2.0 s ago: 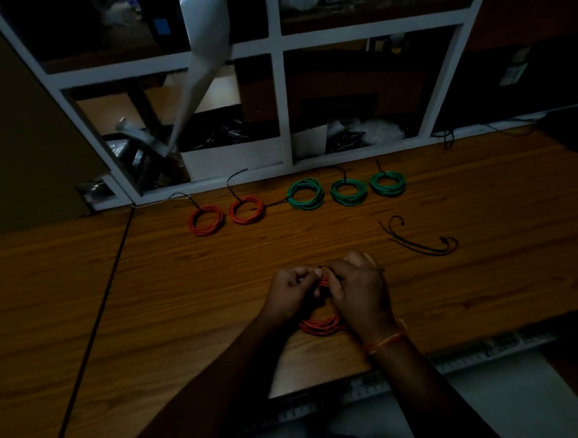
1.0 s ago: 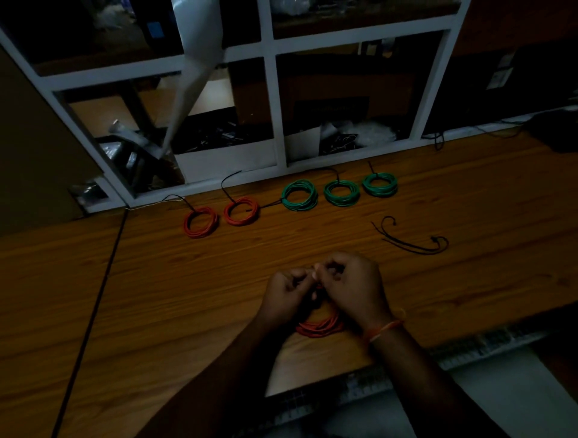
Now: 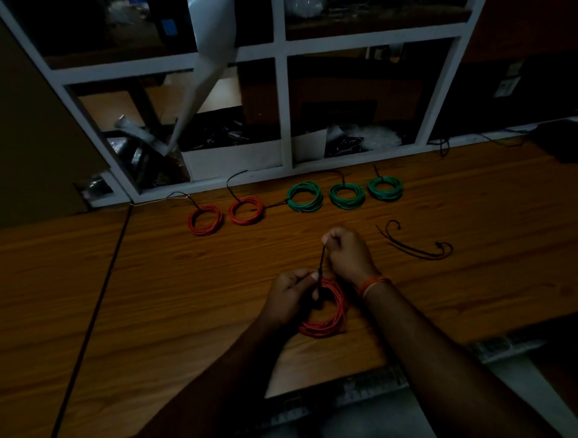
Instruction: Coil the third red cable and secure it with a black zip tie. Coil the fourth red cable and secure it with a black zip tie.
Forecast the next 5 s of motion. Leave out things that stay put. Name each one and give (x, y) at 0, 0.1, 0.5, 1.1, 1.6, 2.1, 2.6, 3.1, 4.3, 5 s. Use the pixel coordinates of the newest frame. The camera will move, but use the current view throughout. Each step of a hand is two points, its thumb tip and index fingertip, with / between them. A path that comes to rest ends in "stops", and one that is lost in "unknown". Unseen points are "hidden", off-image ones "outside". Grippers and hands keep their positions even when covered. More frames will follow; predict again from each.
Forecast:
coiled red cable: (324, 309) (323, 308) (325, 307) (313, 288) (338, 247) (348, 240) (340, 233) (324, 239) hidden hidden
black zip tie: (322, 262) (321, 261) (325, 254) (290, 236) (327, 216) (335, 213) (333, 208) (307, 213) hidden hidden
left hand: (317, 273)/(324, 286) (315, 269)/(321, 289) (322, 274)/(330, 279) (300, 262)/(309, 263) (321, 236)/(326, 225) (328, 234)/(334, 226) (317, 235)/(317, 220) (130, 248)/(134, 235) outside outside
right hand: (326, 240)/(323, 244) (326, 238)/(324, 243) (333, 223)/(330, 230) (316, 243)/(314, 248) (351, 239)/(352, 227) (360, 233)/(360, 230) (351, 221)/(359, 217) (172, 248)/(171, 239) outside outside

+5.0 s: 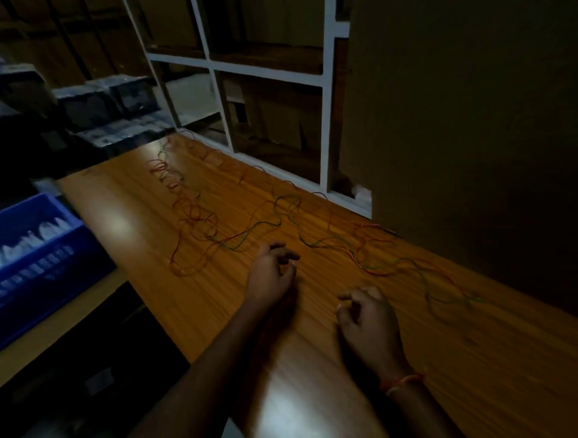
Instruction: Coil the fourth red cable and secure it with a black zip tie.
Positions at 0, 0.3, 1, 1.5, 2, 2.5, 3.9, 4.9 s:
long red cable: (257, 217) (257, 217) (273, 235) (281, 259) (328, 277) (331, 291) (290, 227) (272, 290)
long green cable: (284, 206) (284, 206) (284, 241) (299, 272) (319, 254) (326, 249) (329, 270) (329, 270)
left hand: (293, 263)/(297, 258) (272, 245)/(272, 235) (263, 266)/(246, 280) (276, 314)/(257, 330) (296, 279)/(286, 291) (294, 243)/(299, 231) (264, 257)/(267, 262) (233, 305)/(228, 310)
right hand: (340, 309)/(337, 300) (312, 291)/(306, 281) (311, 282)/(316, 270) (326, 308)/(326, 299) (397, 327)/(418, 300) (396, 357)/(395, 360) (459, 335)/(458, 347) (352, 340)/(345, 342)

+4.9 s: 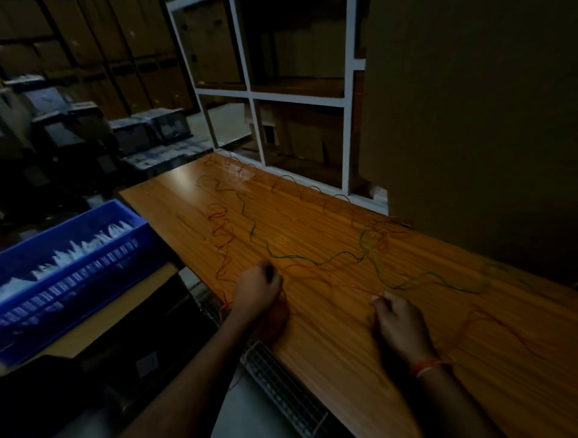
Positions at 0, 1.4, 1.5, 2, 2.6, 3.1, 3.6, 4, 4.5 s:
long red cable: (303, 275) outside outside outside outside outside outside outside outside
left hand: (278, 271)/(273, 276) (451, 351)/(480, 304) (507, 379)/(559, 334) outside outside outside outside outside outside
right hand: (373, 297)/(368, 301) outside/(542, 436) outside outside outside outside outside outside outside

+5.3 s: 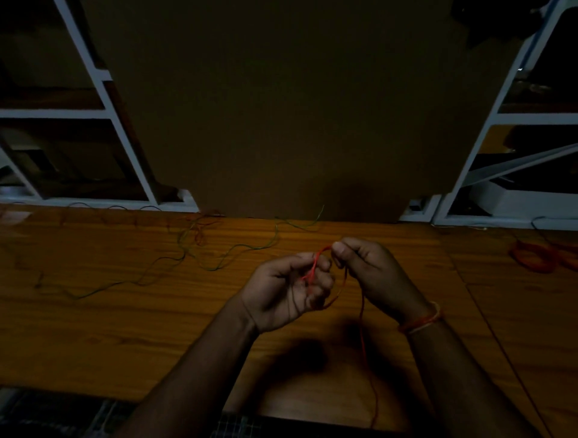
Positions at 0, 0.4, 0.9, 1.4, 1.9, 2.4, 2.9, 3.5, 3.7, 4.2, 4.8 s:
long red cable: (329, 275) (338, 267) (337, 269) (342, 282) (344, 292) (273, 229) (330, 264) (333, 261) (340, 268) (339, 261) (283, 241)
left hand: (314, 258)/(329, 269) (327, 269)/(356, 251) (328, 252)/(359, 256) (332, 256)/(340, 271) (341, 274)/(338, 286) (248, 208)/(249, 203) (325, 244)/(340, 256) (320, 244)/(326, 251) (318, 250)/(329, 254) unknown
right hand: (335, 243)/(340, 267) (347, 233)/(330, 255) (344, 229)/(339, 259) (353, 249)/(349, 273) (380, 241)/(381, 254) (365, 306)/(362, 311) (351, 241)/(344, 241) (345, 243)/(338, 253) (346, 247)/(342, 259) (349, 242)/(342, 258) (358, 310)/(352, 315)

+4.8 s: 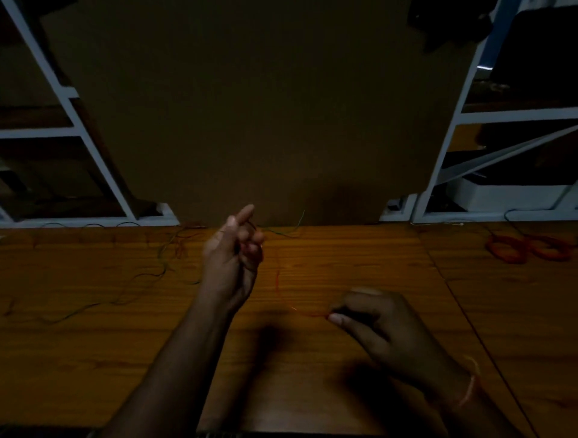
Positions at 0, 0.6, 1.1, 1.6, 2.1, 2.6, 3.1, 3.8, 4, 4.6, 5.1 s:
long red cable: (255, 251) (288, 276) (309, 283) (319, 284) (323, 282) (259, 247) (295, 272) (316, 281) (317, 281) (311, 280) (272, 268)
left hand: (239, 221)/(252, 212) (278, 256)/(287, 262) (294, 264)/(304, 277) (308, 266)/(314, 278) (310, 265)/(320, 270) (241, 234)/(258, 217) (294, 256)/(303, 245) (304, 264)/(328, 275) (306, 258)/(334, 253) (294, 255)/(312, 258) (263, 259)/(264, 251)
right hand: (331, 316)/(325, 321) (314, 276)/(312, 277) (313, 248)/(313, 252) (318, 233)/(315, 241) (327, 245)/(315, 265) (332, 304)/(330, 308) (324, 271)/(319, 285) (321, 246)/(312, 253) (337, 240)/(306, 263) (316, 264)/(314, 292) (331, 297)/(324, 300)

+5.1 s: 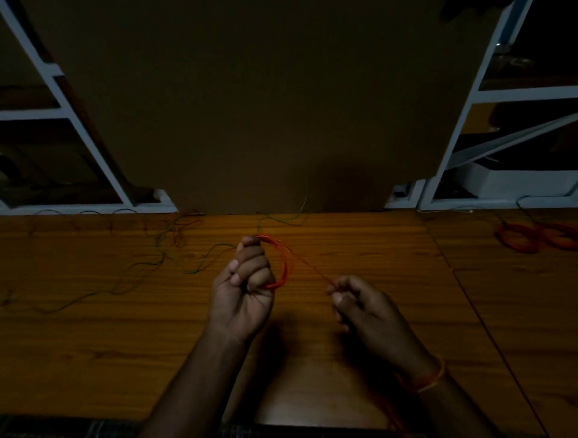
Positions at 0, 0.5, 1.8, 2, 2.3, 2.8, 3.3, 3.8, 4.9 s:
long red cable: (272, 261) (271, 275) (312, 279) (359, 296) (398, 288) (436, 282) (573, 403) outside outside
left hand: (261, 251)/(263, 243) (270, 256)/(283, 249) (302, 260)/(307, 278) (354, 287)/(357, 311) (403, 280)/(409, 305) (430, 266)/(438, 287) outside outside outside
right hand: (334, 291)/(327, 294) (314, 342)/(307, 343) (350, 309)/(349, 314) (395, 316)/(396, 319) (431, 329)/(432, 333) (467, 358)/(477, 356) outside outside outside

